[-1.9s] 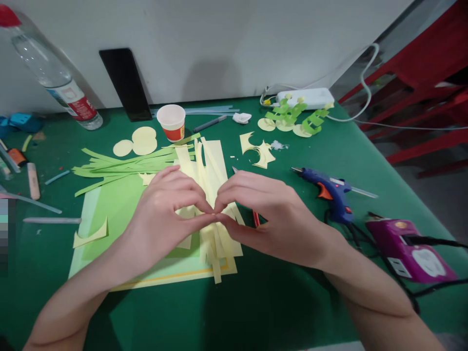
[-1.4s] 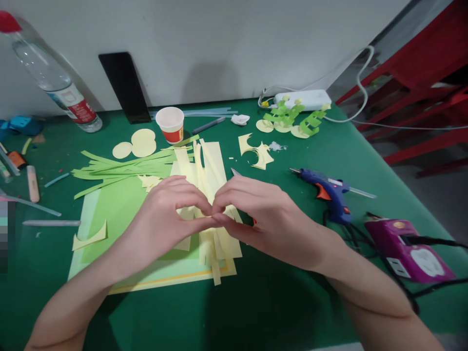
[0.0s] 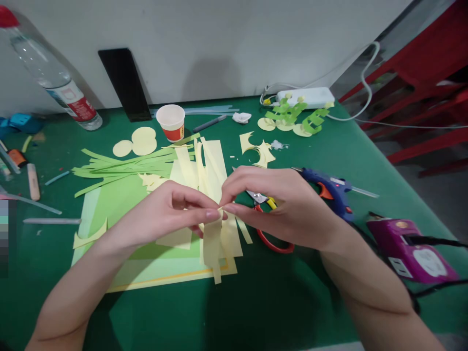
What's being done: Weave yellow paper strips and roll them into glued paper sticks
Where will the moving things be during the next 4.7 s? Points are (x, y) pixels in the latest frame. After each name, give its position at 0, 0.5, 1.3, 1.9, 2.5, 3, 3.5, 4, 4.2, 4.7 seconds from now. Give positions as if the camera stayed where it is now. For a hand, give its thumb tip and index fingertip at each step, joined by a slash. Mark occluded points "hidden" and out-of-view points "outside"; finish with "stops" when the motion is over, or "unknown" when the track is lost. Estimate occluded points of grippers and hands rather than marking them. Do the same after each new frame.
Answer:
pale yellow paper strip: (214, 228) (214, 228) (214, 231) (214, 236) (217, 238) (223, 236) (223, 229) (223, 219) (224, 217) (231, 216)
left hand: (222, 216)/(226, 228) (219, 223)/(221, 232) (219, 217)/(230, 235) (223, 226)/(228, 231) (225, 230)/(233, 237) (232, 228)/(237, 238) (233, 232)/(228, 231) (233, 226)/(232, 229) (230, 227)/(230, 228) (232, 226)/(237, 229)
right hand: (224, 204)/(225, 211) (223, 214)/(226, 218) (222, 207)/(227, 215) (226, 215)/(233, 220) (229, 213)/(233, 219) (230, 206)/(236, 215) (228, 207)/(234, 214) (231, 205)/(234, 209) (231, 203)/(237, 212) (233, 205)/(239, 210)

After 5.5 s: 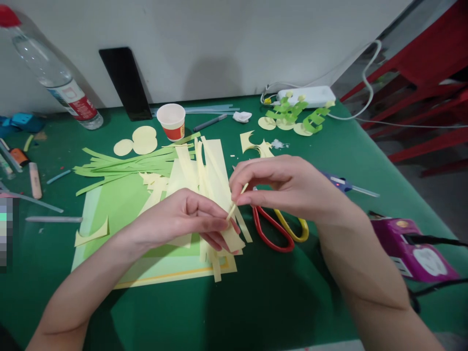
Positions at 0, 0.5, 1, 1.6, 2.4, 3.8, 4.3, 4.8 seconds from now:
pale yellow paper strip: (231, 214) (227, 204) (204, 201) (219, 202) (234, 207) (238, 196) (245, 193) (248, 193)
left hand: (234, 228)/(243, 236) (233, 219)/(230, 221) (221, 212)/(216, 207) (224, 211)/(235, 201) (227, 214)/(253, 214) (234, 221)/(234, 216) (238, 223)/(242, 217) (238, 225)/(249, 227)
right hand: (229, 202)/(236, 205) (230, 194)/(233, 199) (215, 225)/(216, 212) (222, 210)/(221, 219) (237, 205)/(235, 214) (228, 208)/(235, 212) (238, 202)/(244, 213) (243, 200)/(249, 219)

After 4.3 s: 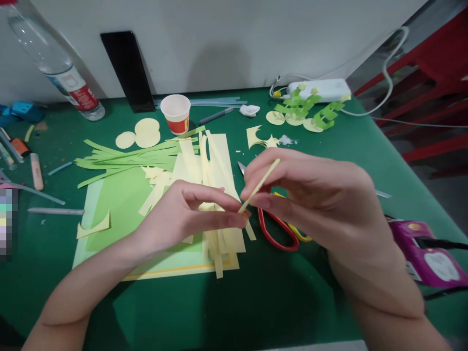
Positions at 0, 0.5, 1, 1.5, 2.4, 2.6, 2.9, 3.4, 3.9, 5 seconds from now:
pale yellow paper strip: (257, 189) (260, 189) (261, 190) (257, 227) (258, 201) (260, 199) (261, 196) (268, 206) (263, 201) (260, 194)
left hand: (247, 221)/(252, 214) (247, 223)/(260, 226) (239, 223)/(244, 219) (249, 244)/(251, 255) (233, 215)/(232, 218) (231, 213)/(228, 219) (227, 212)/(229, 220) (229, 219)/(237, 241) (229, 216)/(227, 234) (216, 209)/(220, 219)
right hand: (249, 198)/(256, 211) (254, 197)/(262, 217) (245, 213)/(244, 212) (256, 230)/(260, 245) (275, 202)/(286, 218) (276, 201)/(286, 219) (280, 188)/(293, 219) (288, 201)/(287, 221) (283, 191)/(289, 209) (288, 170)/(303, 209)

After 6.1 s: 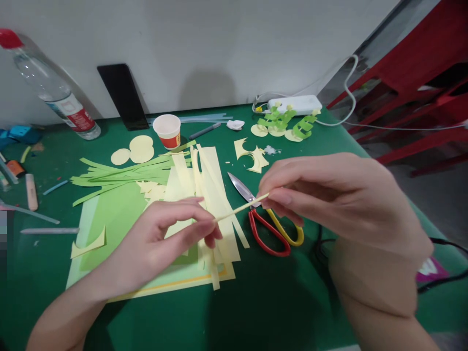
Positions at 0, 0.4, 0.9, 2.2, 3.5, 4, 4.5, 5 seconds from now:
pale yellow paper strip: (241, 209) (230, 209) (225, 222) (232, 219) (229, 214) (232, 220) (231, 224) (244, 212)
left hand: (208, 222)/(215, 247) (205, 216)/(210, 222) (213, 222)/(219, 225) (197, 228)/(210, 239) (213, 224)/(222, 222) (217, 230)/(232, 240) (213, 240)/(224, 249) (217, 233)/(222, 243)
right hand: (263, 194)/(266, 209) (239, 218)/(229, 213) (234, 226)/(230, 233) (259, 180)/(255, 188) (241, 213)/(236, 221) (243, 214)/(240, 226) (238, 215)/(242, 231) (244, 208)/(258, 220)

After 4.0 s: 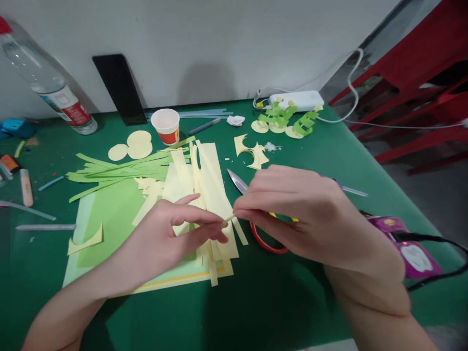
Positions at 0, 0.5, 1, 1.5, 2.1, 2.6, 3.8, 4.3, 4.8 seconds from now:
pale yellow paper strip: (231, 217) (230, 222) (243, 209) (240, 206) (237, 206) (239, 204) (242, 209) (246, 211) (245, 191)
left hand: (216, 227)/(231, 237) (212, 237)/(222, 246) (216, 230)/(220, 240) (207, 225)/(208, 230) (205, 216)/(202, 222) (200, 218)/(199, 222) (204, 230)/(210, 230) (208, 231)/(214, 247) (214, 219)/(215, 233)
right hand: (242, 211)/(239, 223) (238, 212)/(241, 228) (244, 205)/(258, 217) (251, 201)/(258, 213) (267, 189)/(281, 223) (266, 184)/(297, 215) (272, 191)/(288, 209) (271, 191)/(279, 206) (227, 210)/(230, 216)

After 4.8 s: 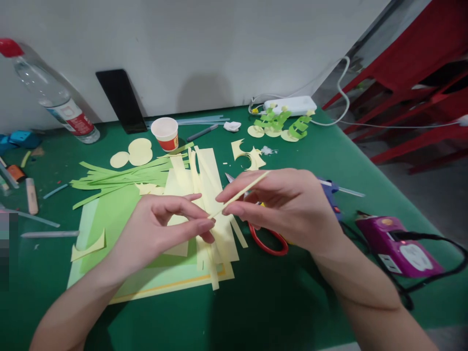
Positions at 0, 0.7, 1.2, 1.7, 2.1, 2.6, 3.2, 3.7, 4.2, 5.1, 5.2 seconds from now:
pale yellow paper strip: (238, 195) (239, 191) (236, 192) (239, 196) (239, 191) (246, 201) (240, 193) (231, 191) (237, 191) (234, 193) (231, 198)
left hand: (211, 222)/(213, 235) (210, 224)/(214, 230) (214, 223)/(218, 236) (215, 229)/(226, 252) (215, 223)/(222, 250) (221, 234)/(236, 263) (226, 230)/(235, 260) (227, 226)/(235, 250) (223, 226)/(224, 237) (226, 231)/(240, 249) (229, 233)/(240, 251)
right hand: (222, 213)/(225, 218) (222, 210)/(231, 214) (223, 207)/(232, 214) (227, 209)/(232, 222) (240, 188)/(244, 196) (249, 194)/(253, 207) (245, 176)/(253, 181) (232, 178)/(234, 184) (238, 180)/(250, 188) (231, 180)/(233, 192) (228, 183)/(230, 193)

